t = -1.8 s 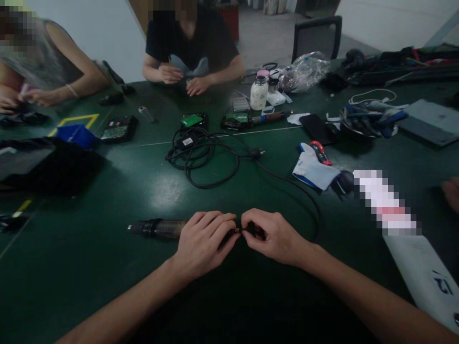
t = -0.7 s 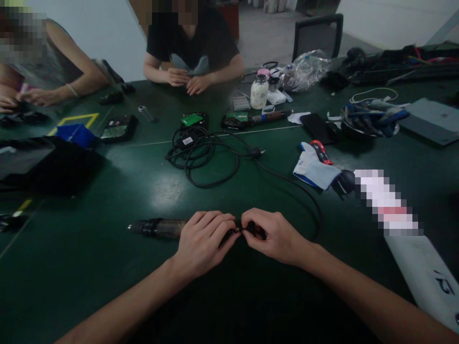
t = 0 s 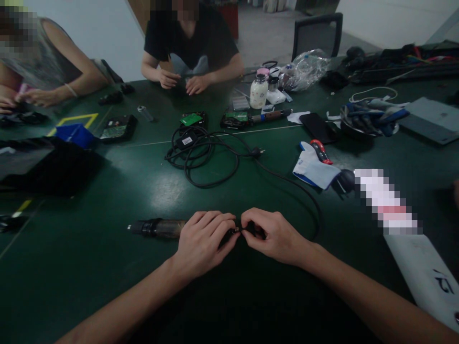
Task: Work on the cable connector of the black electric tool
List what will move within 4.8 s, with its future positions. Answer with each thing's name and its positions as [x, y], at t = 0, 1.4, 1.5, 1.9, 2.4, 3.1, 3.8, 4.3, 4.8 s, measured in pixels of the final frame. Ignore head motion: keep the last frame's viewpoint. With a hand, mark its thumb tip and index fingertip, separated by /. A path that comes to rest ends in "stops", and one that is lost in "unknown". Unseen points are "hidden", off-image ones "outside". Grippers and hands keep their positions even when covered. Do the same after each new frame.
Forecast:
left hand: [235, 232]/[236, 226] [236, 233]/[237, 226] [235, 235]/[237, 226] [233, 234]/[236, 227] [234, 237]/[242, 227] [234, 238]/[244, 226] [234, 235]/[245, 221] stops

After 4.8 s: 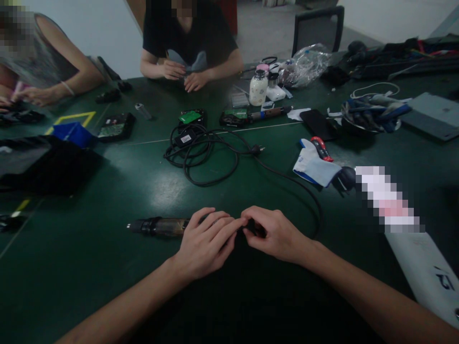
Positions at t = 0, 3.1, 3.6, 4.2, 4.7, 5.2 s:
left hand: [233, 232]/[245, 218] [216, 252]/[233, 235] [232, 236]/[246, 221] stops

